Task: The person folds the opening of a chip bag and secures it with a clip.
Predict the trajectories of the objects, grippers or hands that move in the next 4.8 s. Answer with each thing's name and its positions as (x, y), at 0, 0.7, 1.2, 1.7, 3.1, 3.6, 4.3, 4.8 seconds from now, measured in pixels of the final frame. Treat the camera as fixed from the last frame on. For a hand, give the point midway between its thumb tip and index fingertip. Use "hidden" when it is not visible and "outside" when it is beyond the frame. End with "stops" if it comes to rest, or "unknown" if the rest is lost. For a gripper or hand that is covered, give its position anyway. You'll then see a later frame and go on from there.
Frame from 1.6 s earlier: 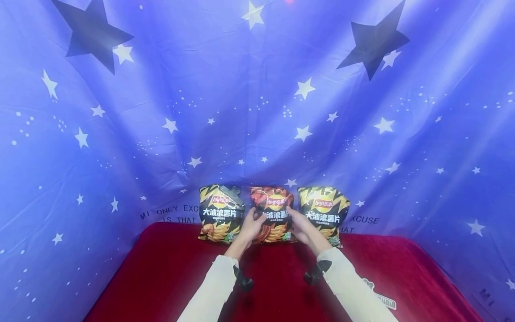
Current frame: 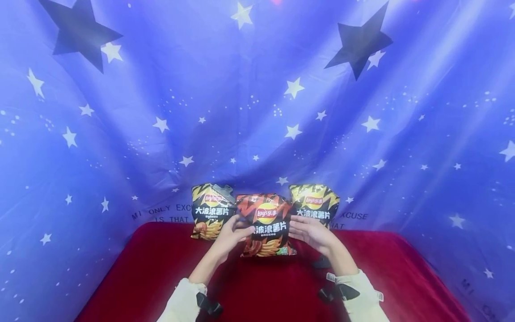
red and black chip bag: (265, 225) (263, 230) (261, 237) (263, 236) (263, 240) stops
left hand: (256, 222) (251, 223) (252, 233) (252, 207) (262, 213) (258, 212) (256, 213) (261, 215)
right hand: (299, 221) (294, 224) (288, 234) (290, 233) (285, 227) (283, 227) (285, 229) (283, 233)

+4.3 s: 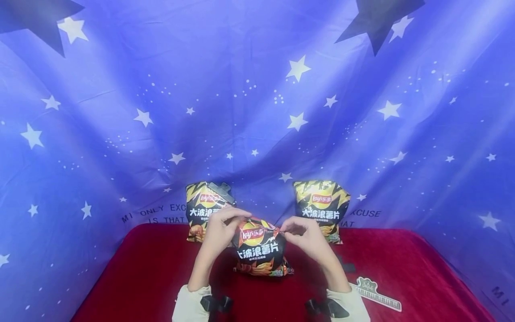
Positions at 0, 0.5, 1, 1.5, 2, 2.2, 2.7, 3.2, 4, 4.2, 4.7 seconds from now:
left hand: (255, 217) (260, 220) stops
right hand: (289, 234) (286, 239) (288, 239) (287, 238) (287, 239) (287, 240) (288, 240) (289, 239) (339, 254) (341, 258) (344, 263)

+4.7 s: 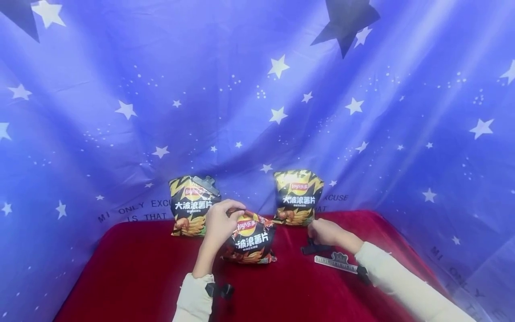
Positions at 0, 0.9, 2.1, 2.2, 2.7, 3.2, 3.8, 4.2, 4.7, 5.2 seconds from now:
black bag clip: (317, 249) (314, 250) (296, 211) (292, 208) (280, 204) (274, 198) (274, 201) (269, 204) (265, 207) (263, 210)
right hand: (321, 242) (324, 248) (306, 211) (304, 207) (293, 199) (289, 195) (288, 199) (282, 202) (278, 206) (275, 208)

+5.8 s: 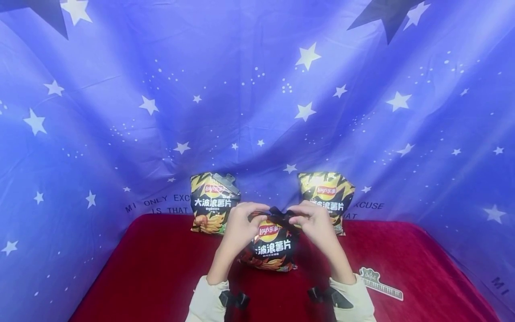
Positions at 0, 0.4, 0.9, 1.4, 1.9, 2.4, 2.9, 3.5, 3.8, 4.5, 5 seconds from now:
red and black chip bag: (270, 243) (270, 244) (271, 244) (271, 246) (271, 246) (272, 246) (270, 242) (270, 242) (270, 244) (268, 214) (264, 211)
black bag clip: (280, 217) (280, 218) (280, 218) (281, 218) (283, 220) (283, 219) (283, 216) (283, 217) (283, 218) (283, 188) (275, 185)
left hand: (275, 213) (275, 213) (275, 215) (281, 215) (278, 214) (278, 214) (263, 210) (254, 218) (254, 217) (255, 186) (249, 182)
right hand: (294, 216) (294, 216) (294, 218) (294, 218) (295, 228) (295, 229) (303, 236) (303, 237) (304, 237) (302, 204) (295, 200)

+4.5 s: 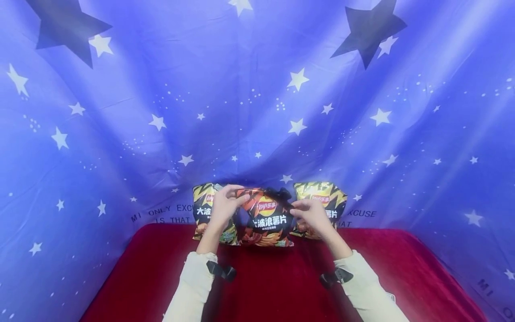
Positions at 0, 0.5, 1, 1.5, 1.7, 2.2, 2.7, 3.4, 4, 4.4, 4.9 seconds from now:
black bag clip: (278, 195) (272, 193) (270, 196) stops
left hand: (253, 194) (247, 191) (246, 197) (244, 199) (244, 200) (244, 199) (245, 188) (294, 196) (303, 203) (306, 205) (307, 205)
right hand: (297, 210) (291, 207) (289, 208) (287, 206) (285, 206) (286, 206) (300, 193) (363, 192) (356, 209) (354, 211) (351, 212)

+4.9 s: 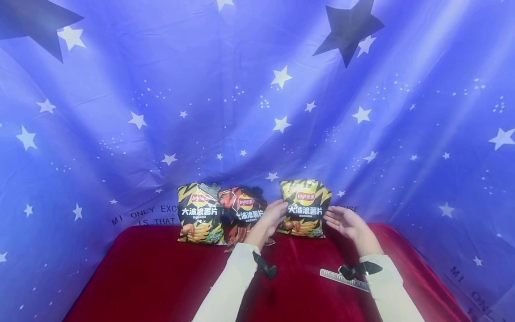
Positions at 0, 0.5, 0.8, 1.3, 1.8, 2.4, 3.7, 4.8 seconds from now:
yellow and black chip bag: (304, 208) (306, 205) (306, 202) (305, 205) (295, 202) (274, 214) (258, 242) (256, 241)
left hand: (292, 203) (296, 199) (295, 198) (291, 196) (280, 191) (255, 208) (239, 237) (238, 206)
right hand: (335, 208) (338, 204) (341, 202) (339, 201) (334, 196) (309, 210) (291, 238) (288, 231)

